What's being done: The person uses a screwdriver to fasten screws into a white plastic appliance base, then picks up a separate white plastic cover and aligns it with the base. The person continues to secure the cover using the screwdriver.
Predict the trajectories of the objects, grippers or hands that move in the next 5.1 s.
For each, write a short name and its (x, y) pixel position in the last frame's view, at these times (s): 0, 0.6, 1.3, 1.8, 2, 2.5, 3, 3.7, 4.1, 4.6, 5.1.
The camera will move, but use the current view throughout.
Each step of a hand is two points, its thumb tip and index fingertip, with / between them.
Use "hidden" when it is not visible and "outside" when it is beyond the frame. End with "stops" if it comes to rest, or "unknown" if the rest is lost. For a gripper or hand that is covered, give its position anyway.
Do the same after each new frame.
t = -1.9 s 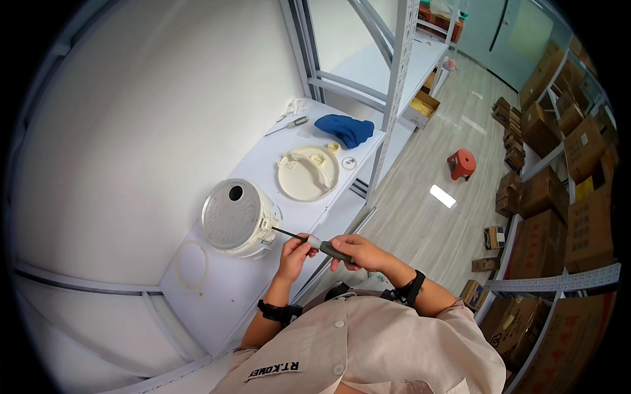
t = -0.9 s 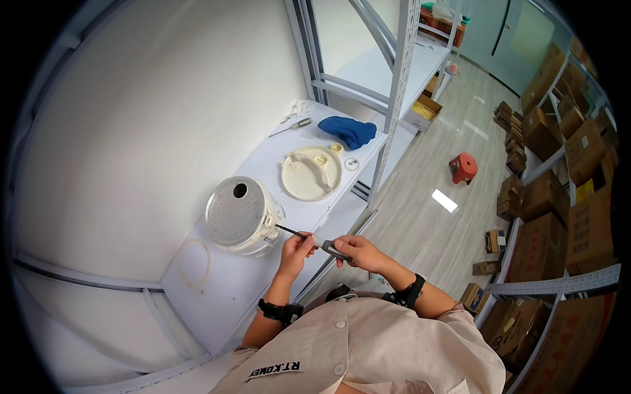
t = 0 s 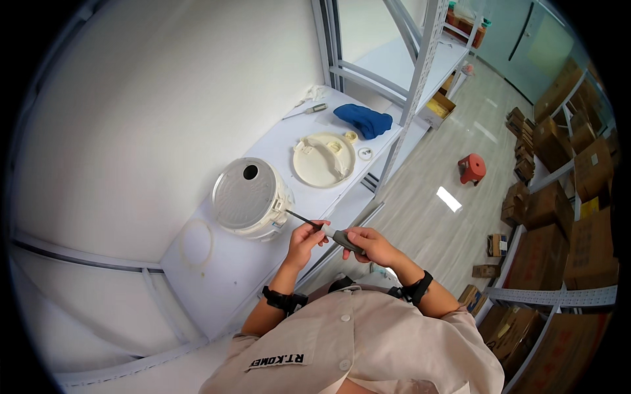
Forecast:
grey-handled screwdriver with black shaft: (328, 231) (328, 227) (334, 224) (339, 224) (342, 228) (344, 241) (334, 222) (318, 194) (302, 196) stops
left hand: (321, 230)/(327, 223) (314, 219)/(321, 215) (287, 210)/(296, 202) (292, 212)/(300, 204) (295, 214)/(304, 207) (298, 225)/(306, 220) (265, 237)/(273, 228) (286, 246)/(278, 229) (285, 247)/(280, 230) (284, 245)/(279, 231) (286, 228)/(280, 233)
right hand: (348, 235)/(336, 240) (348, 235)/(339, 232) (350, 241)/(344, 222) (355, 241)/(351, 223) (357, 245)/(353, 224) (354, 255)/(350, 245) (341, 239)/(331, 233) (329, 214)/(304, 199) (314, 215)/(291, 200) stops

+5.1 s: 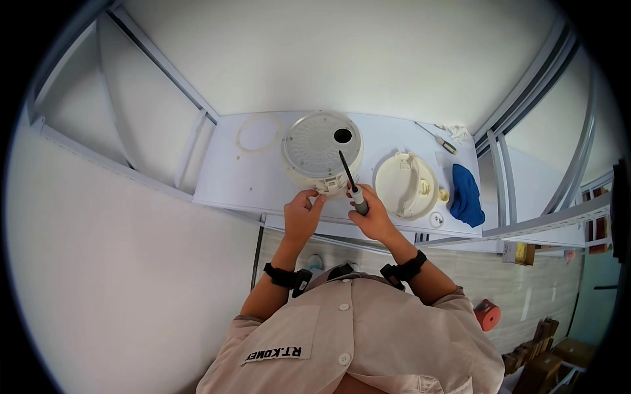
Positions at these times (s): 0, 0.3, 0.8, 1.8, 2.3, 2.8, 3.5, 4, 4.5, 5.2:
grey-handled screwdriver with black shaft: (355, 190) (355, 190) (357, 183) (358, 192) (364, 199) (361, 201) (398, 202) (403, 207) (367, 190) (368, 177)
small white plastic cover: (334, 192) (335, 192) (334, 191) (336, 208) (340, 212) (341, 217) (369, 210) (380, 213) (341, 206) (334, 190)
left hand: (323, 197)/(316, 195) (323, 196)/(316, 195) (322, 193)/(316, 192) (323, 213)/(316, 209) (324, 220)/(322, 216) (328, 220)/(324, 216) (354, 205)/(360, 211) (373, 212)/(372, 215) (339, 215)/(332, 210) (328, 199)/(322, 197)
right hand: (353, 213)/(348, 186) (352, 213)/(348, 188) (347, 204)/(350, 190) (347, 211)/(352, 204) (352, 215)/(353, 202) (351, 221)/(354, 213) (382, 215)/(383, 207) (390, 223)/(394, 216) (351, 209)/(358, 199) (346, 193)/(357, 188)

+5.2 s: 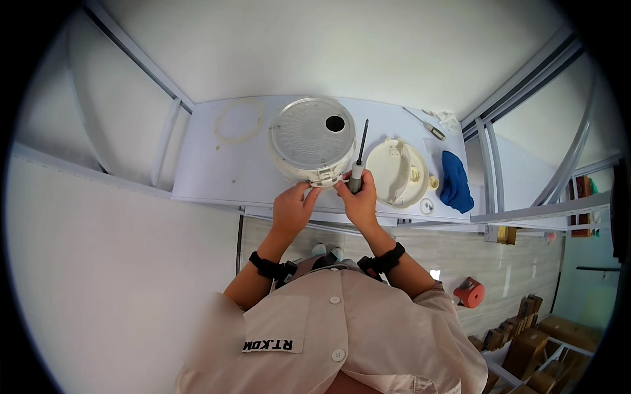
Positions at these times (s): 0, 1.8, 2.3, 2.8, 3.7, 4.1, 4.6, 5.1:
grey-handled screwdriver with black shaft: (359, 165) (352, 181) (351, 180) (351, 179) (347, 178) (343, 182) (347, 179) (360, 171)
small white plastic cover: (326, 182) (326, 208) (326, 207) (328, 205) (328, 203) (330, 203) (331, 202) (328, 190)
left hand: (318, 190)/(311, 187) (319, 209)/(315, 178) (318, 208)/(316, 176) (319, 207)/(317, 177) (311, 202)/(317, 179) (313, 198)/(320, 179) (316, 201)/(321, 184) (323, 195)/(317, 198)
right hand: (336, 182)/(347, 177) (332, 209)/(337, 175) (332, 207)/(335, 175) (333, 206)/(334, 175) (334, 208)/(333, 172) (332, 213)/(333, 173) (334, 208)/(338, 176) (339, 189)/(348, 182)

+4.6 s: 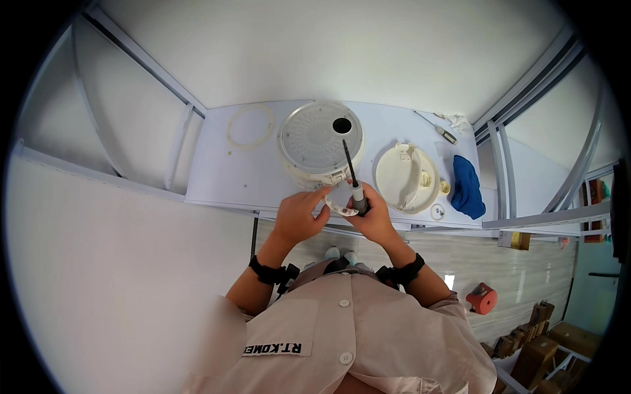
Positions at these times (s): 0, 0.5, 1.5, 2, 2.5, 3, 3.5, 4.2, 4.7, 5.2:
grey-handled screwdriver with black shaft: (356, 185) (370, 177) (367, 169) (369, 167) (368, 165) (368, 166) (357, 170) (348, 163) (347, 165) (376, 180)
small white plastic cover: (340, 208) (339, 195) (336, 185) (339, 184) (340, 178) (339, 178) (338, 179) (332, 179) (332, 178) (337, 181)
left hand: (325, 207)/(330, 190) (333, 201)/(327, 204) (330, 194)/(322, 194) (330, 194)/(319, 175) (334, 186)/(326, 166) (334, 186)/(324, 165) (335, 185)/(324, 164) (334, 188)/(324, 163) (334, 188)/(321, 160) (318, 197)/(318, 176)
right hand: (343, 214)/(348, 182) (349, 195)/(358, 187) (346, 184)/(355, 182) (347, 182)/(356, 179) (345, 180)/(356, 176) (347, 179)/(357, 176) (344, 181)/(351, 170) (342, 179)/(343, 159) (342, 180)/(343, 159) (360, 197)/(366, 192)

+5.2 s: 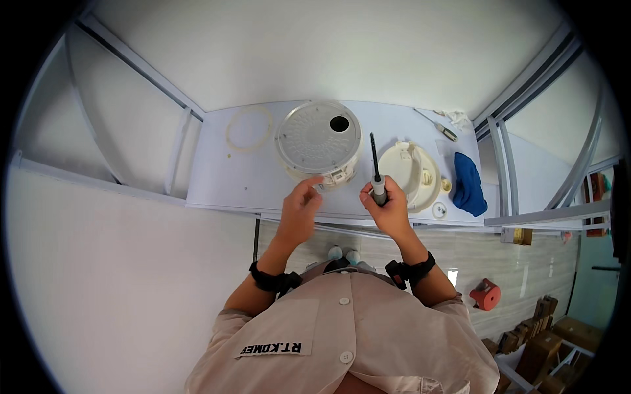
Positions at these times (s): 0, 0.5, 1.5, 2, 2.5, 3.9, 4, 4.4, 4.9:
grey-handled screwdriver with black shaft: (378, 179) (383, 209) (388, 234) (386, 236) (371, 230) (366, 225) stops
left hand: (320, 198)/(319, 177) (333, 207)/(345, 196) (354, 196)/(355, 187) (355, 196)/(357, 188) (337, 192)/(338, 186) (334, 185)/(337, 186) (334, 185)/(337, 186) (333, 185)/(336, 187) (341, 190)/(348, 189)
right hand: (362, 197)/(368, 192) (373, 224)/(378, 218) (388, 250)/(392, 240) (387, 253)/(392, 243) (376, 243)/(375, 237) (370, 233)/(367, 224) (370, 233)/(367, 224) (369, 231)/(366, 223) (374, 224)/(364, 221)

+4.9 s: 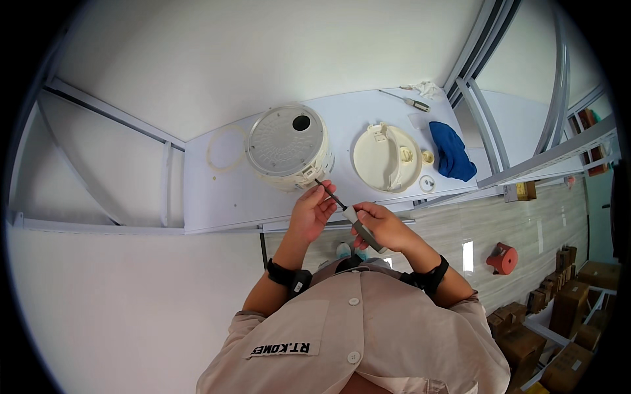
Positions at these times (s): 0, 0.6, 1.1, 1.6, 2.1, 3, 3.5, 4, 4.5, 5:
left hand: (319, 185)/(326, 183) (320, 187)/(326, 188) (328, 186)/(333, 185) (331, 186)/(335, 191) (331, 188)/(335, 192) (307, 181)/(305, 165) (310, 181)/(305, 164) (315, 171)/(309, 156) (312, 173)/(310, 160) (313, 169)/(306, 156)
right hand: (358, 211)/(349, 211) (362, 249)/(367, 220) (373, 234)/(373, 223) (382, 234)/(374, 228) (378, 237)/(382, 226) (361, 241)/(373, 225) (350, 242)/(363, 226) (353, 233)/(347, 226) (351, 237)/(353, 229) (341, 242)/(353, 227)

